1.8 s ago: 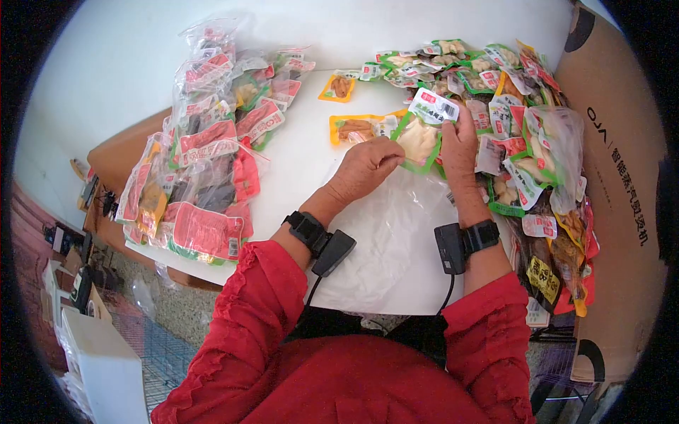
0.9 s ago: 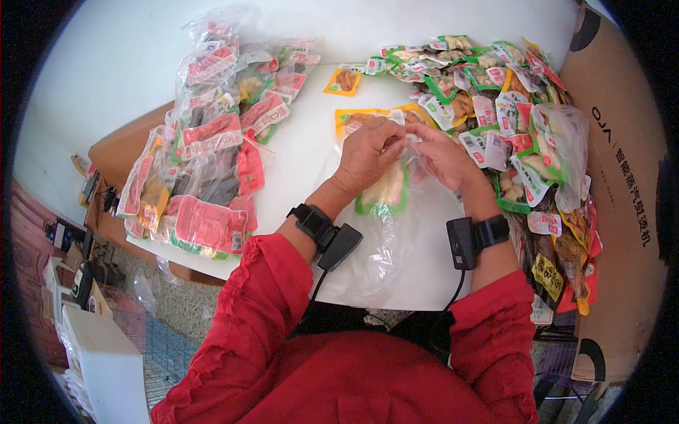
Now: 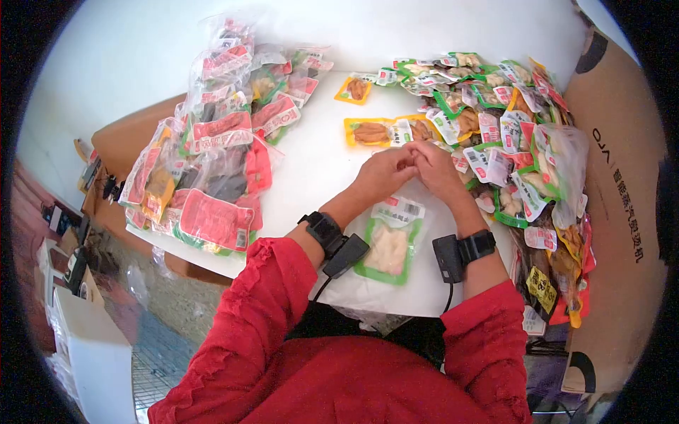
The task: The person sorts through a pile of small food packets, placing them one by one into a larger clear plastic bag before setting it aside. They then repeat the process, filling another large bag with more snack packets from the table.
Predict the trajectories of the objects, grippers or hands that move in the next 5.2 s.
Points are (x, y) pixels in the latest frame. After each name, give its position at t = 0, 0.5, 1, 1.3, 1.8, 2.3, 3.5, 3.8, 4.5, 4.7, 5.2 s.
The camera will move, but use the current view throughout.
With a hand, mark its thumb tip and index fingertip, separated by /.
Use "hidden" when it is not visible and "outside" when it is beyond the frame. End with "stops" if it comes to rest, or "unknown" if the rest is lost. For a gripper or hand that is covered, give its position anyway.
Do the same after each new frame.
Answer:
clear plastic zip bag: (388, 235) (375, 227) (387, 232) stops
yellow-edged chicken wing packet: (378, 132) (387, 133) (397, 135) (416, 131) (412, 135) (411, 160) (413, 165) (414, 165) (421, 157) (425, 149) (434, 144)
left hand: (411, 168)/(409, 164) (366, 156)/(370, 143) (396, 168)/(404, 164) (373, 132)/(376, 137) (403, 145)/(405, 137) (400, 144)/(401, 147) (403, 150)/(408, 147) (402, 150)/(407, 146) (403, 157)/(411, 155) (408, 163)/(417, 161) (413, 172)/(421, 167)
right hand: (416, 152)/(410, 145) (415, 156)/(411, 149) (412, 153)/(412, 149) (431, 137)/(434, 137) (429, 131)/(424, 131) (421, 151)/(415, 144) (427, 141)/(416, 143) (428, 141)/(417, 143) (442, 133)/(433, 135) (449, 131)/(443, 132) (463, 127)/(456, 122)

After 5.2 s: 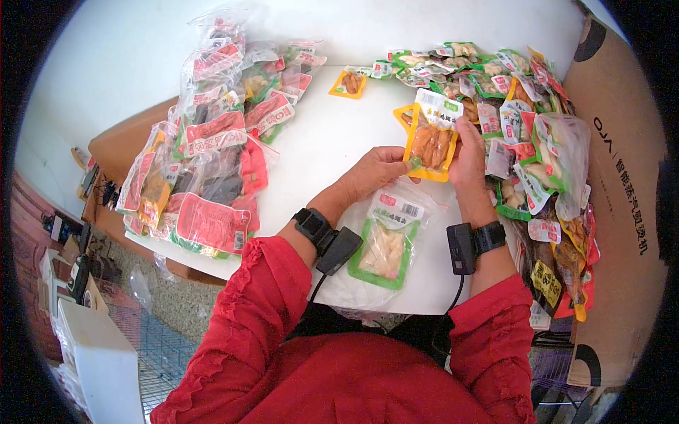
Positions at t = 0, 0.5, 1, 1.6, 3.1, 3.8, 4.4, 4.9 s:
yellow-edged chicken wing packet: (433, 137) (425, 137) (415, 130) (420, 144) (412, 149) (415, 152) (444, 126) (407, 166)
left hand: (412, 166)/(420, 161) (409, 159)/(417, 159) (406, 152)/(403, 126) (400, 143)/(395, 139) (392, 133)/(400, 139) (395, 136)/(401, 142) (397, 160)/(408, 151) (407, 148)/(408, 144)
right hand: (462, 119)/(454, 114) (450, 122)/(446, 119) (431, 120)/(432, 113) (430, 130)/(422, 126) (428, 127)/(422, 134) (429, 126)/(420, 124) (476, 115)/(471, 114) (429, 130)/(423, 118)

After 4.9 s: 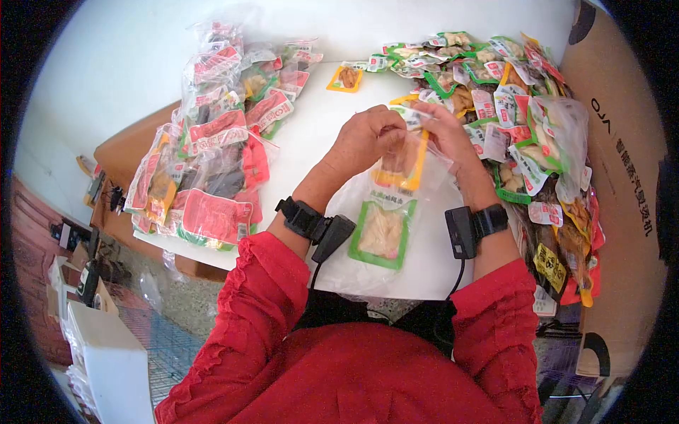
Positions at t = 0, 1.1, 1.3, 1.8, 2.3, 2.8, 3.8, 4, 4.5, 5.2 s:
clear plastic zip bag: (384, 212) (367, 201) (369, 203) stops
yellow-edged chicken wing packet: (403, 154) (342, 233) stops
left hand: (400, 134)/(400, 130) (380, 120)/(379, 124) (382, 129)/(382, 132) stops
right hand: (423, 117)/(416, 106) (399, 146)/(396, 147) stops

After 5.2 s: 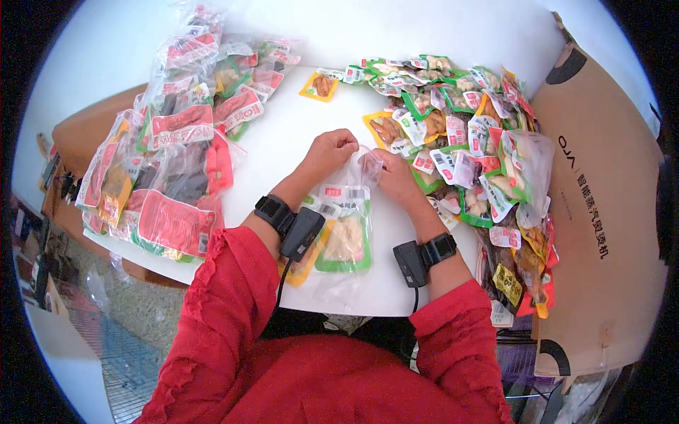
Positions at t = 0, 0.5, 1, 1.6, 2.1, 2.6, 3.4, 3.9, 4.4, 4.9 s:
clear plastic zip bag: (339, 223) (339, 222) (341, 222) (341, 223) (338, 241) stops
crinkled green pickled snack packet: (418, 102) (418, 102) (411, 97) (425, 98) (364, 141) (370, 160) (371, 161) (376, 168) stops
left hand: (355, 148)/(355, 150) (356, 149)/(355, 150) (355, 141)/(354, 147) (353, 135)/(356, 141) (350, 123)/(351, 134) (368, 145)/(365, 152) (367, 146)/(369, 150) (374, 149)/(378, 152) (370, 149)/(374, 152) (361, 149)/(369, 153)
right hand: (368, 165)/(366, 164) (365, 164)/(365, 164) (398, 111)/(407, 100) (421, 103)/(423, 93) (387, 147)/(383, 138) (385, 148)/(382, 156) (387, 148)/(389, 157) (391, 144)/(386, 149) (400, 143)/(387, 146) (400, 142)/(388, 144)

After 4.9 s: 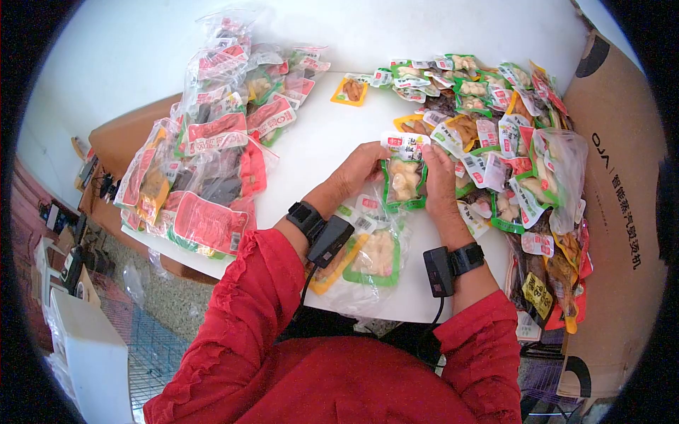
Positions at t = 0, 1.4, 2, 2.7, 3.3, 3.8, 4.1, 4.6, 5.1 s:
crinkled green pickled snack packet: (405, 171) (406, 170) (419, 161) (426, 156) (427, 152) (422, 151) (420, 151) stops
left hand: (389, 153)/(398, 156) (389, 153)/(398, 152) (403, 168)/(405, 166) (402, 181)/(417, 159) (403, 179)/(415, 152) (404, 171)/(411, 151) (403, 170)/(410, 151) (409, 165)/(411, 156) (409, 166)/(409, 157)
right hand: (427, 145)/(416, 147) (431, 145)/(419, 148) (449, 144)/(437, 144) (457, 142)/(444, 141) (457, 143)/(448, 141) (455, 142)/(445, 141) (452, 142)/(442, 141) stops

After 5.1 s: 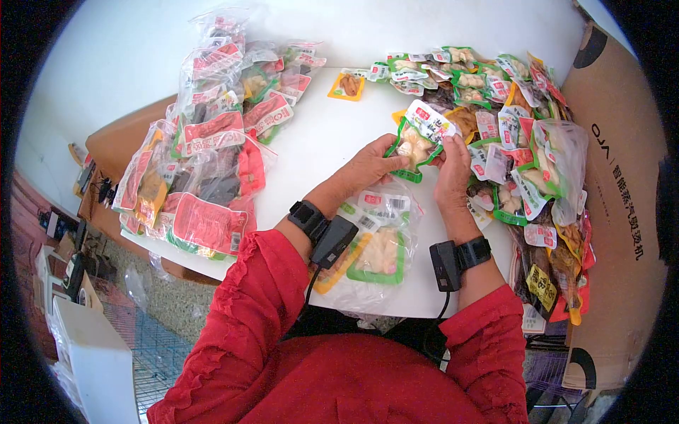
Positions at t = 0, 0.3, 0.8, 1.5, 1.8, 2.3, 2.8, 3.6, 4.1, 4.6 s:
clear plastic zip bag: (368, 240) (368, 240) (368, 240) (368, 240) (365, 241) (369, 239) (360, 241) (364, 223) stops
crinkled green pickled snack packet: (419, 140) (420, 140) (409, 149) (430, 135) (428, 143) (410, 156) (368, 217) stops
left hand: (409, 160)/(409, 151) (410, 160)/(409, 151) (388, 144)/(404, 157) (400, 133)/(388, 125) (400, 164)/(394, 152) (405, 144)/(396, 142) (423, 135)/(408, 140) (394, 121)/(387, 131) (374, 126)/(376, 135) (374, 123)/(382, 135)
right hand: (449, 136)/(440, 135) (449, 138)/(441, 132) (438, 134)/(433, 116) (453, 134)/(450, 133) (451, 134)/(451, 128) (434, 139)/(431, 122) (381, 198)/(368, 175) (387, 187)/(383, 188) (396, 166)/(395, 166) (395, 169)/(396, 167)

